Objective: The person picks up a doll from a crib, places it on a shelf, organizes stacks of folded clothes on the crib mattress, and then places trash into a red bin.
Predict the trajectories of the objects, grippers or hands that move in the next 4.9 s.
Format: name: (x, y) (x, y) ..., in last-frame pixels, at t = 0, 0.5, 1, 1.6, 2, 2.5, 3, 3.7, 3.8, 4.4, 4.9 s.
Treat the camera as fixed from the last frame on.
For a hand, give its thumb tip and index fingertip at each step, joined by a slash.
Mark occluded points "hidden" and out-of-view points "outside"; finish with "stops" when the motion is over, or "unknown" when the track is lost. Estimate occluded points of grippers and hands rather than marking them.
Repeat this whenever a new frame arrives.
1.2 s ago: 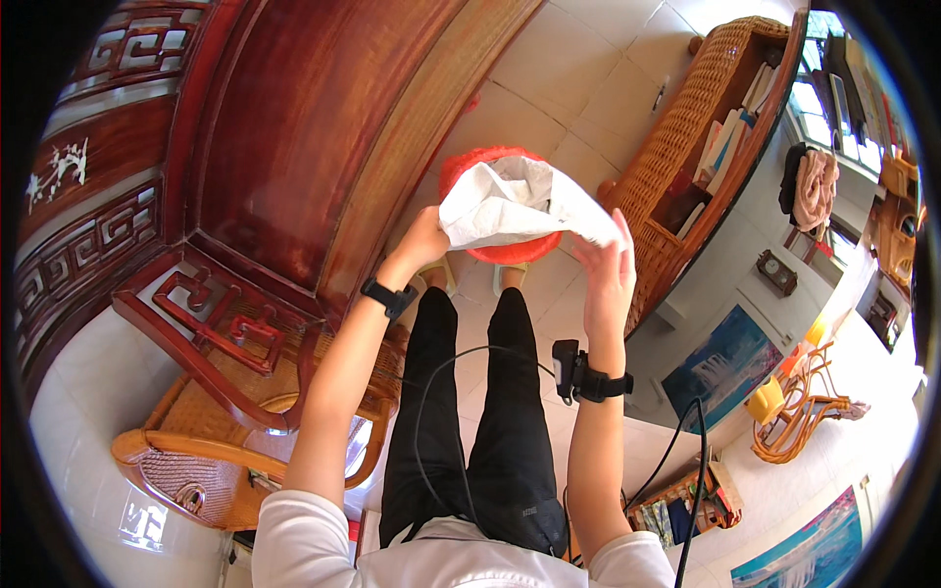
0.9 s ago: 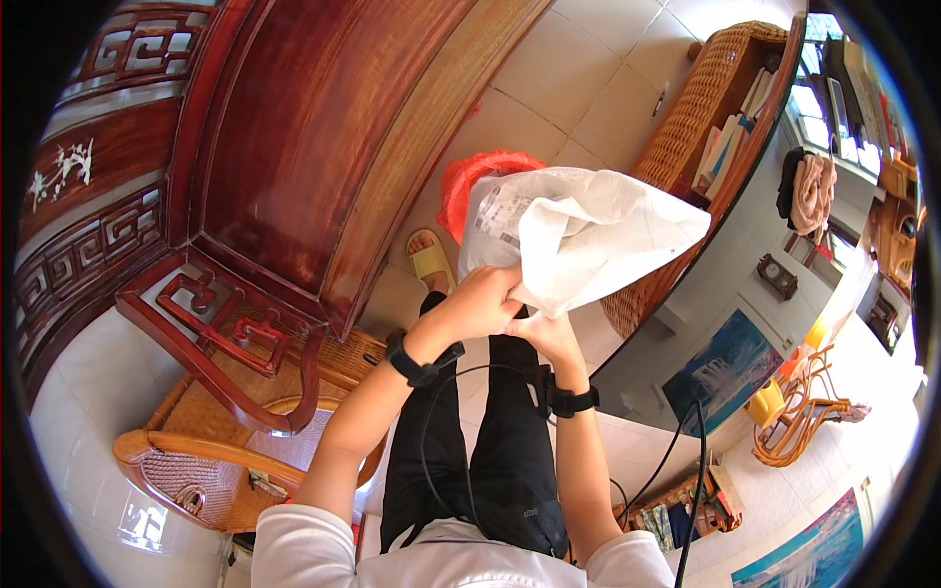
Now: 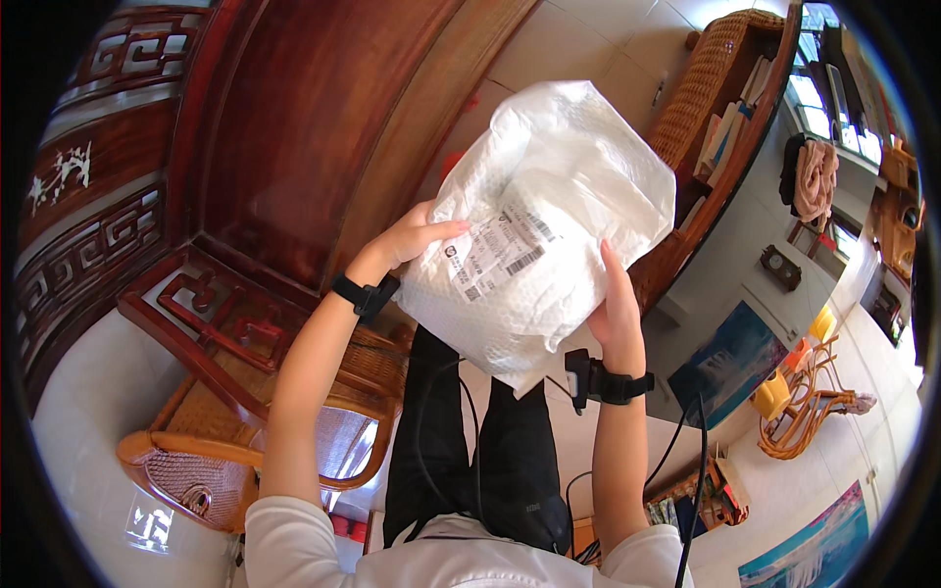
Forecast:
white padded mailer bag: (537, 232) (483, 261) (495, 275) (420, 290) (390, 311) (387, 302) (501, 203) (504, 194) (502, 190) (513, 194) (511, 191)
small green and white carton: hidden (523, 183) (523, 183) (523, 183) (523, 183) (518, 178) (589, 194) (602, 223) (608, 224) (590, 201) (580, 192)
left hand: (469, 230)/(480, 210) (415, 242)/(436, 243) (474, 286)/(464, 266) (397, 322)/(387, 294) (351, 380)/(341, 358) (362, 366)/(349, 346) (483, 231)/(474, 213) (494, 204)/(471, 185) (493, 206)/(451, 186) (500, 177)/(497, 174) (494, 208)/(493, 198)
right hand: (598, 245)/(581, 233) (540, 320)/(527, 296) (531, 320)/(522, 315) (524, 316)/(530, 283) (520, 199)/(518, 197) (503, 193)/(524, 191) (570, 203)/(589, 207) (585, 236)/(607, 237) (606, 239)/(614, 239) (600, 216)/(592, 212) (566, 204)/(587, 204)

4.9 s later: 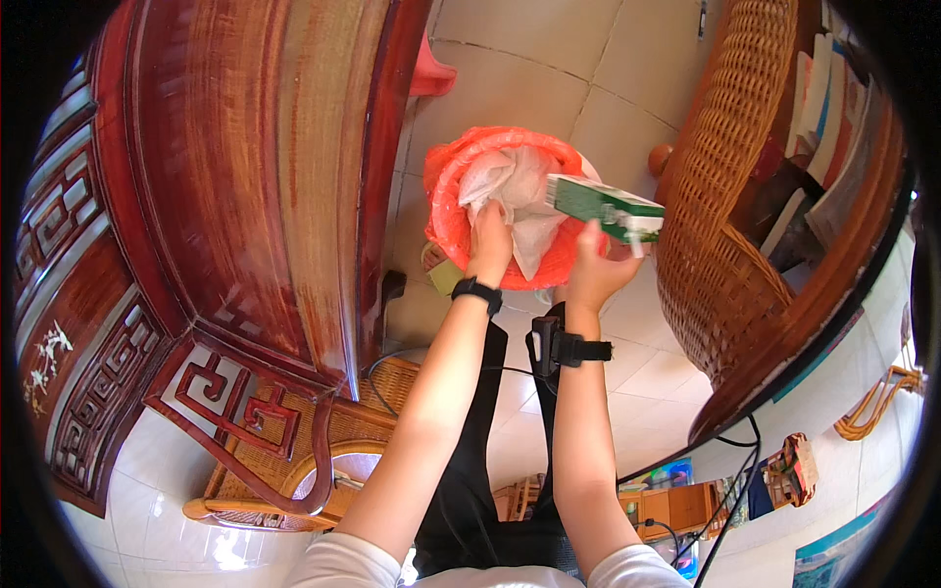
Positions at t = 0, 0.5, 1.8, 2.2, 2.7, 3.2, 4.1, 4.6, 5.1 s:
white padded mailer bag: (515, 198) (496, 190) (496, 190) (496, 190) (496, 190) (496, 190) (496, 190) hidden hidden
small green and white carton: (604, 209) (515, 210) (494, 212) (510, 211) stops
left hand: (501, 219)/(498, 205) (479, 225)/(481, 211) (521, 225)/(506, 225) (413, 214)/(394, 223) (373, 231)/(278, 186) (381, 240)/(303, 182) outside (176, 21)/(155, 70) (173, 26)/(208, 8)
right hand: (590, 218)/(622, 211) (508, 228)/(537, 184) (548, 187)/(547, 189) (539, 185)/(537, 185) (513, 183)/(506, 189) outside outside outside outside

